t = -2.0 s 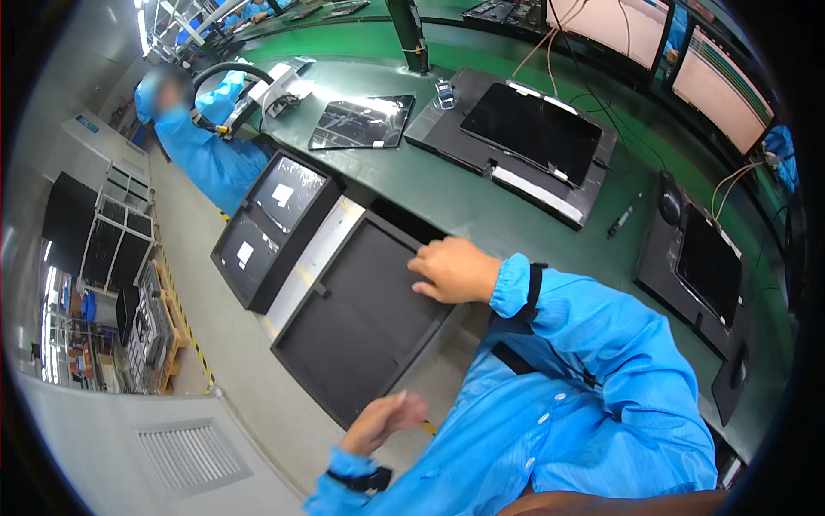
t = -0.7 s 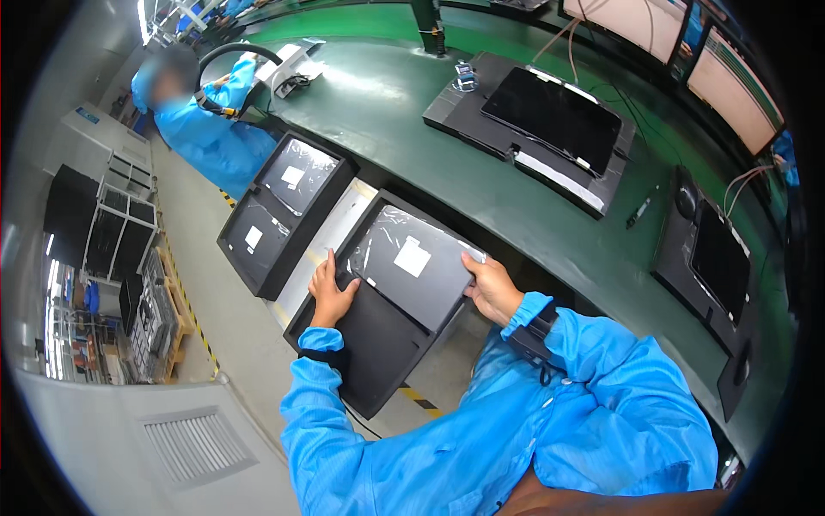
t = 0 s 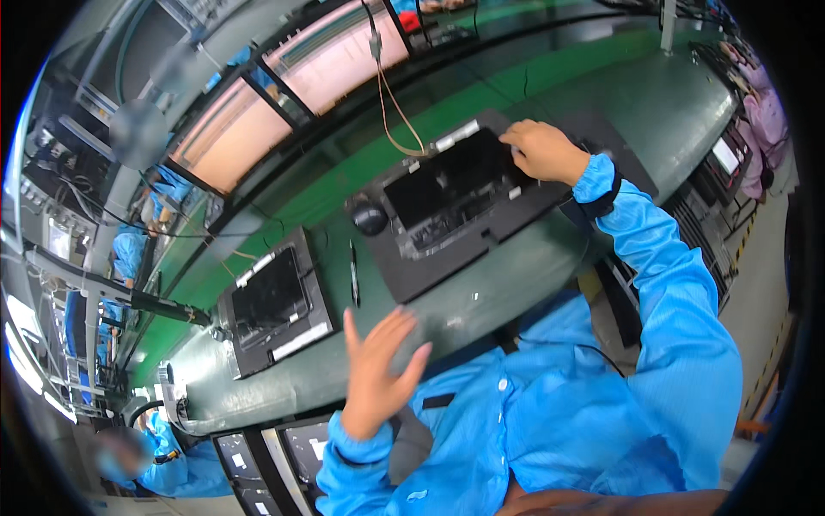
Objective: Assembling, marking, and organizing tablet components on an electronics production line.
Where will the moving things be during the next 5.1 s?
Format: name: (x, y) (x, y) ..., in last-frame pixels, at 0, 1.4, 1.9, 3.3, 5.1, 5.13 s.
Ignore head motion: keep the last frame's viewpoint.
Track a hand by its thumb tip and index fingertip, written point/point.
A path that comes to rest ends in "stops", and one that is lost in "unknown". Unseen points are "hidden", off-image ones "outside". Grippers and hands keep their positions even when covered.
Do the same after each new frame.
film-wrapped grey tablet: (454, 183) (367, 514) outside (366, 506) hidden hidden
black marker pen: (353, 273) (353, 273) (353, 273) (324, 412) (365, 267) (365, 267)
left hand: (421, 352)/(414, 319) outside outside outside outside/(520, 515) outside
right hand: (512, 152)/(505, 143) (461, 329)/(452, 324) (408, 308)/(395, 303) (313, 429)/(317, 427) (671, 245)/(676, 236) (682, 263)/(689, 256)

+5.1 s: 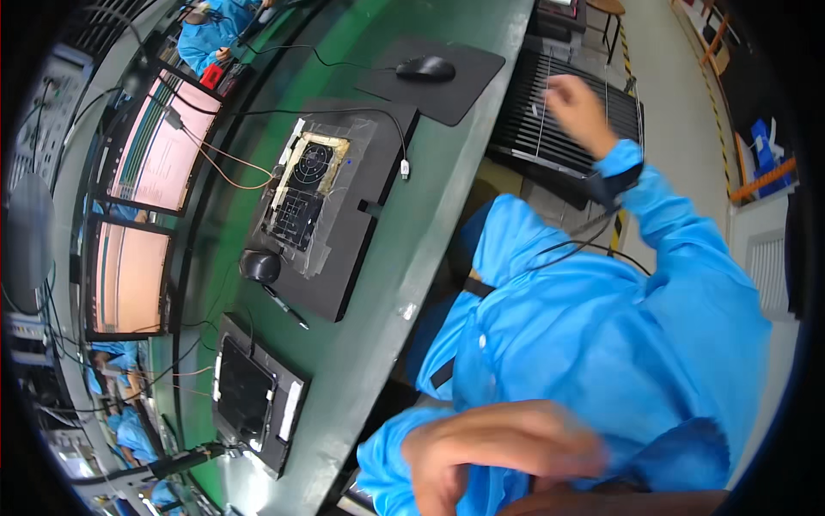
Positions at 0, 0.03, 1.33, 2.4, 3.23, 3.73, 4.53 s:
black foam tray: hidden hidden (689, 160) (424, 502) (397, 514) stops
left hand: outside/(558, 456) outside/(594, 459) (370, 317)/(397, 288) (507, 512)/outside (377, 415)/(367, 415) (360, 314)/(356, 316) (386, 303)/(382, 317)
right hand: (545, 94)/(545, 84) (568, 103)/(571, 93) (714, 238)/(707, 235) (382, 452)/(368, 442) (416, 394)/(395, 394) (387, 262)/(380, 259) (395, 239)/(393, 239)

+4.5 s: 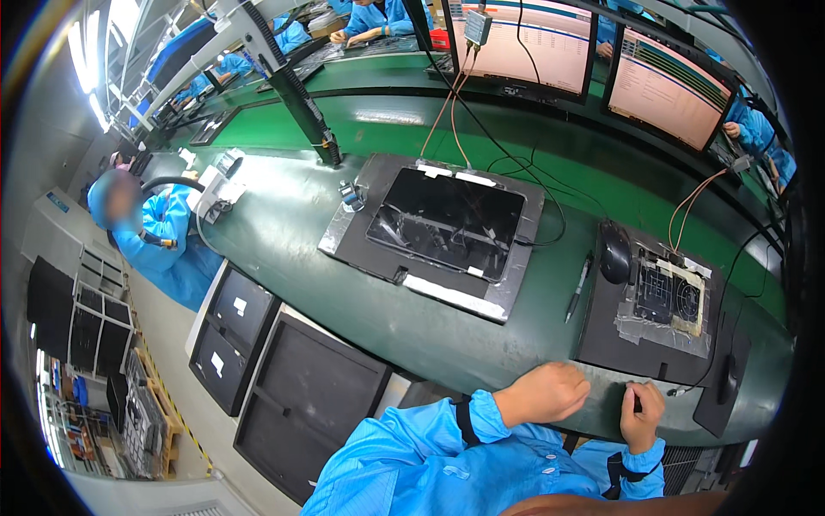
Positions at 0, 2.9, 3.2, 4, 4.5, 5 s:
film-wrapped grey tablet: (446, 222) (446, 222) (446, 222) (315, 283) (316, 383) (318, 370)
black cable with black plug: (554, 237) (554, 237) (526, 240) (557, 270) stops
left hand: (583, 395)/(572, 393) (446, 376)/(437, 372) (417, 293)/(423, 255) (287, 312)/(278, 288) (281, 378)/(290, 371) (275, 387)/(257, 373)
right hand: (629, 389)/(630, 388) (606, 395)/(609, 395) (533, 259)/(539, 244) (598, 232)/(609, 198) (586, 330)/(576, 306) (571, 298)/(567, 290)

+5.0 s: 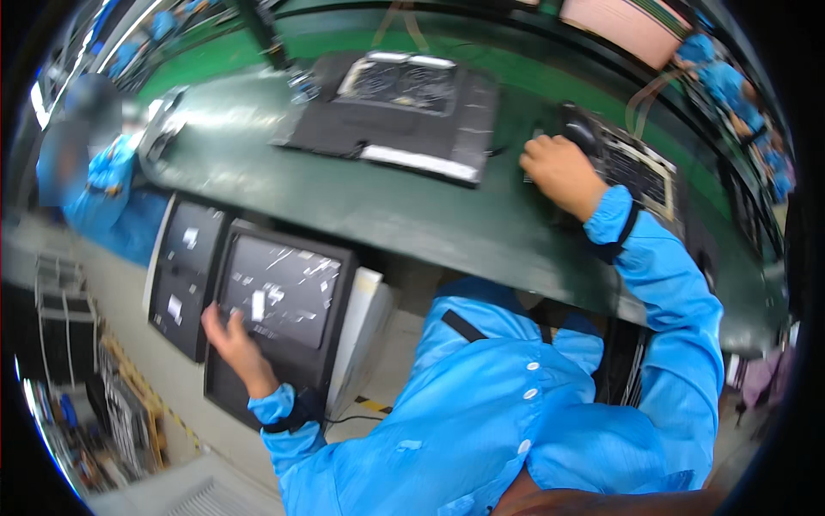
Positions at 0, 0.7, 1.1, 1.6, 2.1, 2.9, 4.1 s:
black marker pen: (532, 148) (290, 276) (296, 278) (435, 194) (527, 161) stops
black foam tray: hidden hidden hidden hidden (772, 232) (727, 191) (717, 281)
left hand: (237, 313)/(216, 303) (332, 329)/(271, 300) unknown
right hand: (536, 173)/(532, 166) (294, 293)/(299, 290) (296, 293)/(300, 295) (424, 210)/(442, 221) (581, 279)/(587, 252) (700, 183)/(706, 179) (732, 288)/(733, 290)

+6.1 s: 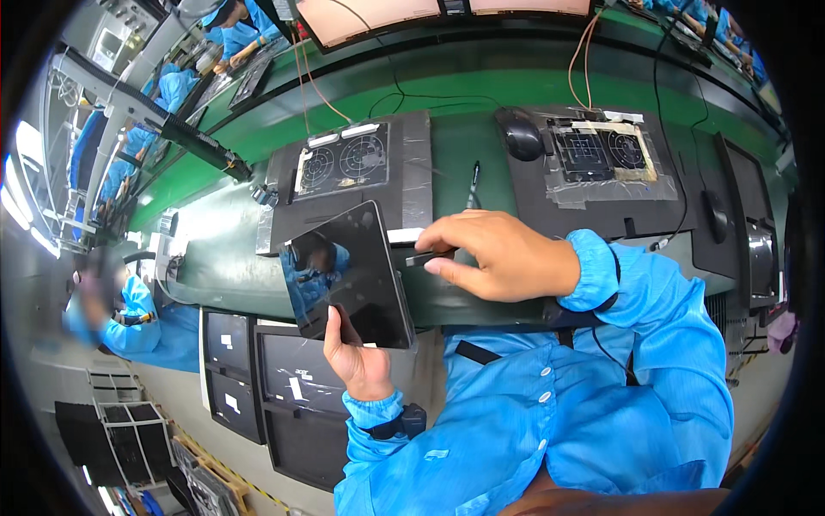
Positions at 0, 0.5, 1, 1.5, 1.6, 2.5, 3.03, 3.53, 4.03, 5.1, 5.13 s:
black-screen tablet: (346, 277) (405, 339) (437, 344) (430, 338) (435, 339) (362, 170) (380, 167) stops
black cable with black plug: (423, 259) (461, 265) (479, 159) (447, 214) (465, 203) (460, 151) stops
left hand: (331, 310)/(336, 298) (405, 375)/(398, 360) (427, 380)/(417, 370) (417, 374)/(410, 364) (410, 371)/(405, 358) (344, 221)/(302, 182) (357, 243)/(330, 213) (527, 273)/(521, 276) stops
right hand: (439, 271)/(427, 249) (508, 253)/(483, 259) (512, 282)/(488, 293) (500, 282)/(496, 251) (479, 306)/(460, 268) (404, 197)/(431, 183) (630, 221)/(627, 193) (699, 226)/(711, 204) (703, 227)/(712, 207) (748, 233)/(752, 232) (748, 230)/(752, 231)

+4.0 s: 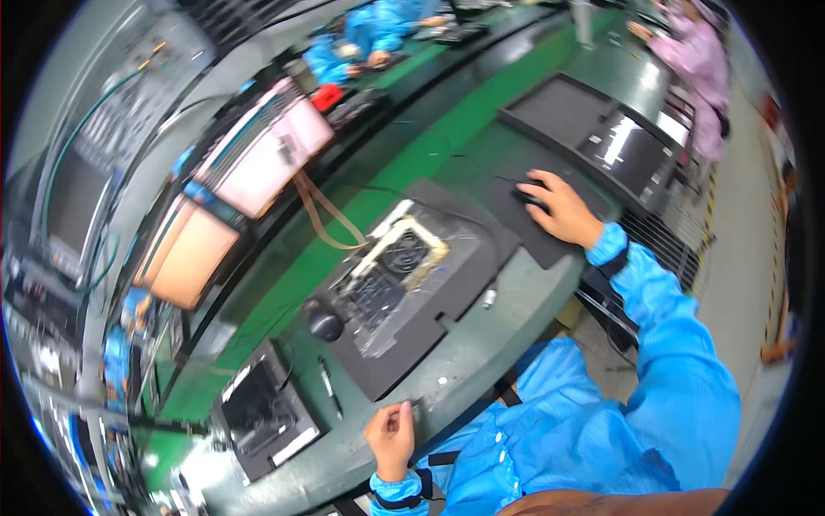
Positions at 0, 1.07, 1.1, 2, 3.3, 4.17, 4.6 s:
black-screen tablet: (630, 152) (618, 149) (618, 144) (459, 355) (340, 435) (409, 263) (389, 281)
black cable with white plug: (491, 237) (491, 237) (491, 237) hidden (436, 351) (466, 171) (448, 174)
left hand: (405, 405)/(402, 410) (407, 406)/(405, 411) (406, 405)/(404, 410) (535, 403)/(522, 370) (345, 470)/(343, 453) (417, 366)/(374, 336) (412, 345)/(356, 311)
right hand: (530, 209)/(522, 185) (585, 141)/(589, 132) (584, 137)/(589, 130) (435, 213)/(470, 259) (417, 420)/(404, 413) (469, 207)/(455, 211) (442, 232)/(450, 228)

